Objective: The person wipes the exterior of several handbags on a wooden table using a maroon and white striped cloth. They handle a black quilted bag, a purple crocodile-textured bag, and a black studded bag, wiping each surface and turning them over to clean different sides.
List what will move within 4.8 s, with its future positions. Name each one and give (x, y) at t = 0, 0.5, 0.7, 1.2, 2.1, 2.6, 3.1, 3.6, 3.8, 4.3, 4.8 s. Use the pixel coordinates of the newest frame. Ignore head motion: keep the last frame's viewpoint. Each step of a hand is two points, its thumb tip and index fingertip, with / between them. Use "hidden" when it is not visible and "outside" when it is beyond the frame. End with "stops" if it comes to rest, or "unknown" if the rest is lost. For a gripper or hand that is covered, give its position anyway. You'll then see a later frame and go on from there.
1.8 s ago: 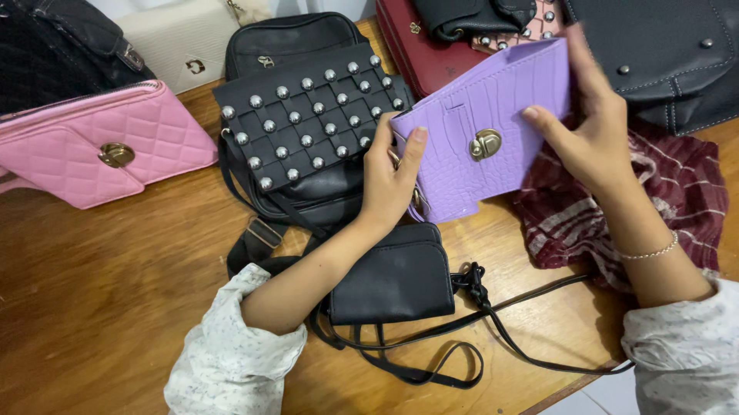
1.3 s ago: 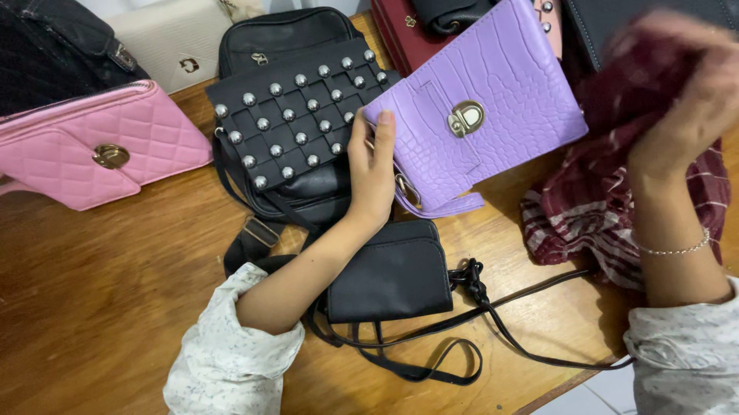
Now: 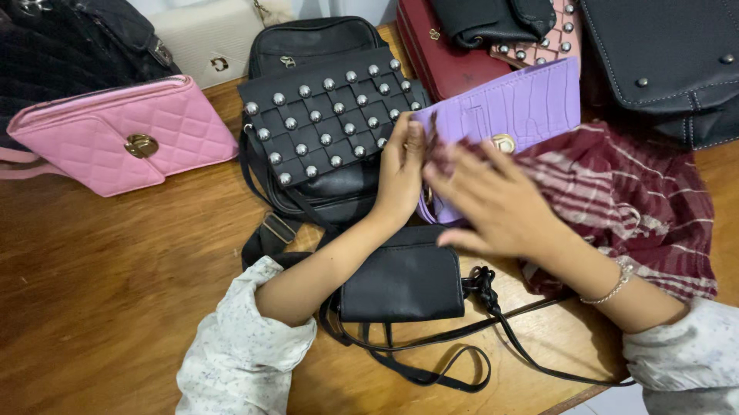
purple crocodile-textured handbag: (499, 124) (490, 137) (490, 137) (495, 137) (481, 141) (489, 129) (495, 129) (487, 131) (477, 132) (472, 131) (468, 139)
maroon and white striped cloth: (618, 202) (624, 203) (624, 199) (629, 200) (625, 200) (616, 200) (605, 201) (600, 206) (592, 199) (590, 199) (612, 196)
left hand: (416, 123)/(434, 126) (426, 126)/(437, 122) (424, 123)/(436, 125) (429, 123)/(436, 128) (446, 132)/(436, 128) (447, 132)/(436, 127) (448, 134)/(432, 111) (450, 134)/(441, 115) (442, 131)/(436, 113) stops
right hand: (436, 245)/(428, 166) (464, 177)/(477, 106) (461, 196)/(470, 120) (464, 192)/(478, 124) (501, 143)/(503, 102) (467, 186)/(487, 181) (457, 192)/(460, 179) (464, 150)/(464, 145) (450, 176)/(450, 170) (453, 163)/(450, 162) (539, 87)/(533, 91)

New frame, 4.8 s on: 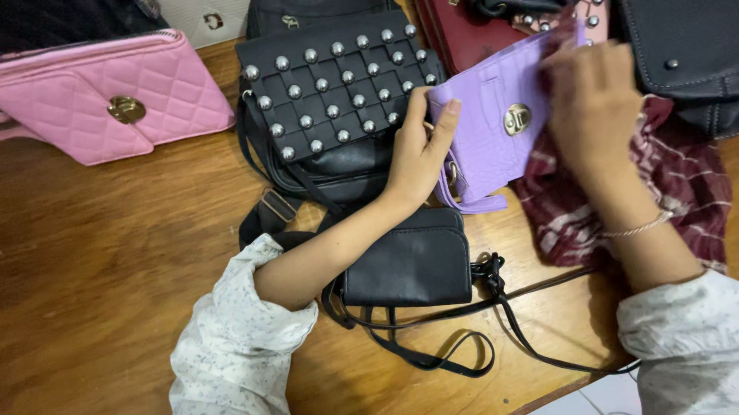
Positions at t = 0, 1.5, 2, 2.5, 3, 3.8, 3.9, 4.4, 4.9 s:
purple crocodile-textured handbag: (506, 119) (223, 311) (114, 158) (15, 131) (28, 77) stops
maroon and white striped cloth: (629, 190) (456, 238) (360, 230) (329, 222) (465, 156) (575, 125) (624, 109) (719, 136) outside
large black handbag with white stitching: (684, 58) (684, 58) (684, 58) (684, 58) (684, 58) outside outside outside (549, 88)
left hand: (456, 105)/(448, 99) (189, 241)/(208, 224) (25, 261)/outside (110, 164)/(39, 120) (315, 129)/(309, 75) outside outside outside (384, 157)/(392, 121)
right hand: (565, 69)/(559, 72) (394, 243)/(358, 180) (246, 177)/(253, 154) (201, 193)/(172, 123) (394, 191)/(345, 96) (611, 53)/(610, 21) (730, 21)/(734, 6) outside outside

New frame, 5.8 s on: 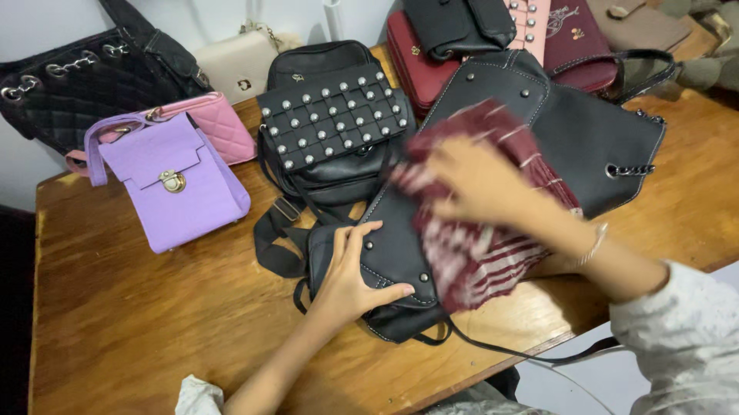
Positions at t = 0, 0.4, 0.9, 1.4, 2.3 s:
maroon and white striped cloth: (485, 207) (460, 233) (498, 170) (524, 159) (476, 220)
large black handbag with white stitching: (508, 179) (521, 166) (491, 192) (490, 190) (497, 165)
left hand: (409, 292)/(377, 222) (412, 293)/(363, 215) (411, 314)/(364, 217) (416, 316)/(368, 222) (418, 320)/(376, 229)
right hand: (440, 206)/(433, 172) (401, 245)/(396, 222) (439, 149)/(466, 114) (468, 124)/(501, 73) (415, 250)/(414, 198)

